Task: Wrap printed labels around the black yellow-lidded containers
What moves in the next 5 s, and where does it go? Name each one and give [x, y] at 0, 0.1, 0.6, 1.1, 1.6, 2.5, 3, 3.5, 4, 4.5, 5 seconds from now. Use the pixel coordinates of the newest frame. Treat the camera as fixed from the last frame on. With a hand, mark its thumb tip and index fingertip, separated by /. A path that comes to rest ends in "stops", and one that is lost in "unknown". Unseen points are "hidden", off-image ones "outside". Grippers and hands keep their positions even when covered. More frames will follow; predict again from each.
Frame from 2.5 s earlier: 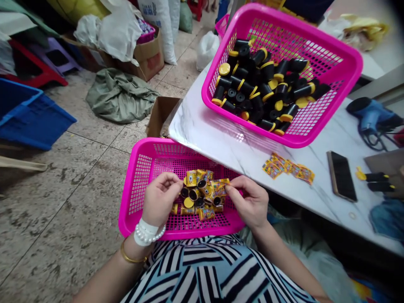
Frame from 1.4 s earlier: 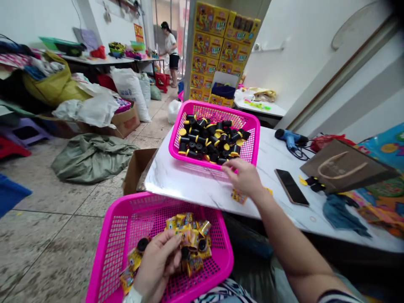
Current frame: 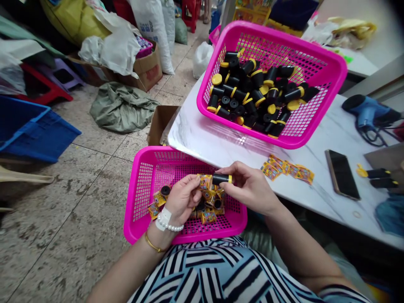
yellow printed label sleeve: [206, 182] [206, 181] [207, 182] [207, 182] [205, 188] [202, 197] [202, 198] [200, 198] [200, 195] [202, 197] [204, 199]
black container with yellow lid: hidden [222, 179] [221, 184] [218, 185] [217, 188] [206, 198] [205, 199] [202, 199] [203, 195] [204, 198] [206, 200]
left hand: [203, 178]/[200, 183] [204, 178]/[200, 182] [206, 180]/[199, 184] [203, 179]/[199, 182] [201, 187]/[197, 185] [208, 200]/[206, 195] [206, 201]/[207, 193] [201, 196]/[201, 192] [201, 196]/[200, 191] [206, 203]/[202, 195] [207, 206]/[206, 196]

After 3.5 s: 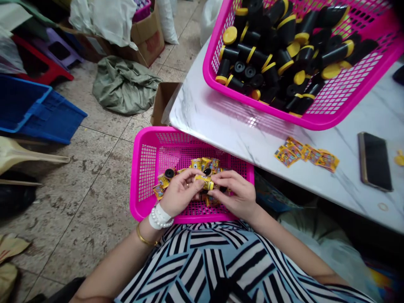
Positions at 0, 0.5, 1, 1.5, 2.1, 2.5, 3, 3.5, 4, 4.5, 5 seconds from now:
yellow printed label sleeve: [204, 182] [205, 178] [206, 180] [209, 182] [211, 189] [210, 194] [208, 186] [209, 194] [209, 192] [209, 186] [205, 191]
black container with yellow lid: [206, 183] [207, 180] [208, 183] [210, 186] [211, 196] [208, 199] [207, 189] [210, 198] [209, 195] [210, 188] [211, 192]
left hand: [205, 180]/[205, 176] [205, 180]/[204, 175] [210, 187]/[207, 179] [212, 191]/[211, 181] [209, 187]/[211, 190] [208, 188]/[215, 188] [206, 185]/[204, 186] [213, 195]/[213, 190] [209, 191]/[210, 190] [208, 187]/[209, 183] [209, 179]/[208, 187]
right hand: [212, 191]/[213, 182] [211, 187]/[212, 177] [211, 193]/[213, 180] [213, 191]/[215, 185] [218, 198]/[217, 191] [215, 201]/[215, 199] [214, 197]/[216, 182] [215, 205]/[216, 192] [216, 199]/[217, 196] [212, 200]/[214, 185] [213, 198]/[211, 187]

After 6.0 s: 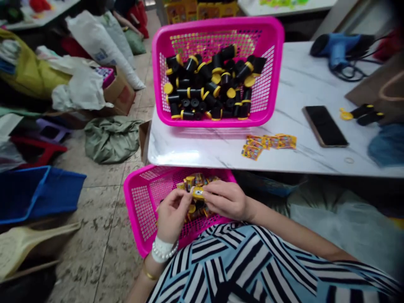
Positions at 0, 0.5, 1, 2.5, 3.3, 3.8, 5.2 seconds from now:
yellow printed label sleeve: [198, 193] [200, 204] [196, 178] hidden hidden hidden hidden
black container with yellow lid: [199, 193] [201, 203] [199, 176] hidden hidden hidden hidden
yellow printed label sleeve: hidden hidden hidden [195, 144] [188, 160] [185, 173] [183, 172]
left hand: [190, 193]/[188, 199] [188, 193]/[188, 204] [182, 191]/[179, 182] [184, 132]/[187, 140] [187, 165]/[190, 164] [182, 170]/[187, 172] [179, 172]/[183, 173]
right hand: [207, 203]/[200, 201] [208, 207]/[206, 199] [219, 180]/[217, 160] [200, 137]/[204, 146] [193, 165]/[195, 169] [244, 69]/[239, 68] [198, 170]/[192, 160]

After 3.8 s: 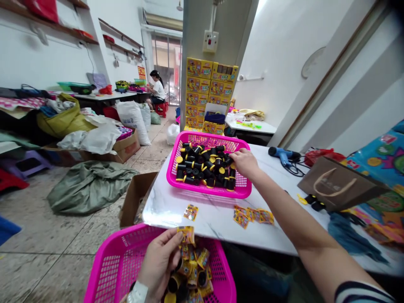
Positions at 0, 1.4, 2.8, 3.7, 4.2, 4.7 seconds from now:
yellow printed label sleeve: [186, 235] [182, 234] [169, 231] [177, 217] [180, 216] [181, 226]
black container with yellow lid: hidden [193, 230] [176, 229] [180, 217] [181, 216] [183, 227]
left hand: [185, 231]/[186, 235] [180, 233]/[181, 235] [181, 228]/[179, 225] [177, 218]/[175, 218] [182, 226]/[182, 212] [176, 221]/[179, 228]
right hand: [233, 160]/[231, 158] [197, 233]/[193, 221] [182, 235]/[180, 223] [186, 220]/[183, 215] [185, 220]/[183, 214] [190, 230]/[185, 220]

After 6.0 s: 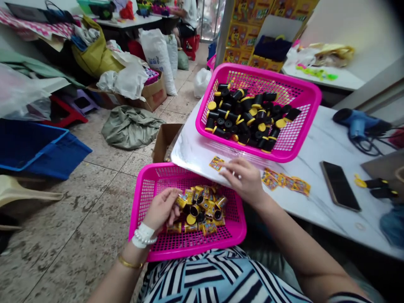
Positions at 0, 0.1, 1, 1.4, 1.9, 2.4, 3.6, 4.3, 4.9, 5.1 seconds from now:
yellow printed label sleeve: [217, 163] [216, 163] [212, 193] [214, 192] [213, 190] [202, 186] [197, 184] [201, 184] stops
black container with yellow lid: hidden hidden hidden hidden hidden hidden [237, 152] [212, 180] [213, 182] [210, 185]
left hand: [181, 191]/[181, 194] [183, 190]/[176, 184] [215, 191]/[212, 189] [208, 188]/[206, 184] [210, 193]/[211, 193] [204, 187]/[201, 187] [192, 186]/[190, 187] [198, 185]/[198, 183] stops
right hand: [218, 177]/[216, 169] [220, 165]/[219, 160] [217, 191]/[216, 191] [220, 187]/[222, 200] [217, 194]/[216, 204] [213, 186]/[213, 192] [235, 156]/[235, 143] [211, 184]/[213, 177] [212, 190]/[213, 180] [210, 191]/[212, 184]

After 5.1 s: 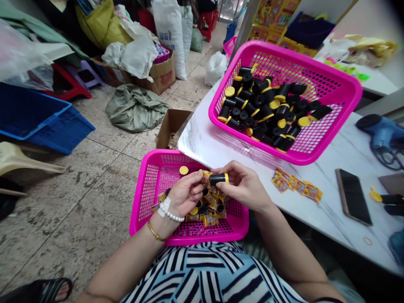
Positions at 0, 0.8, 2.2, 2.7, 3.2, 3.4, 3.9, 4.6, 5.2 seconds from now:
yellow printed label sleeve: [206, 178] [205, 180] [208, 154] [206, 158] [203, 159] [203, 159] [206, 162] [206, 156] [206, 152]
black container with yellow lid: [218, 178] [218, 181] [213, 154] [209, 159] [206, 158] [206, 159] [208, 162] [208, 157] [208, 152]
left hand: [205, 175]/[203, 177] [206, 176]/[202, 180] [208, 155]/[203, 157] [209, 156]/[206, 159] [210, 164]/[207, 156] [210, 164]/[209, 156] [204, 150]/[203, 164] [212, 163]/[210, 153] [213, 158]/[209, 152]
right hand: [219, 185]/[222, 178] [218, 187]/[219, 178] [211, 164]/[210, 148] [211, 164]/[211, 156] [212, 167]/[213, 158] [213, 165]/[213, 158] [214, 167]/[212, 159] [213, 162]/[212, 155] [215, 158]/[214, 151]

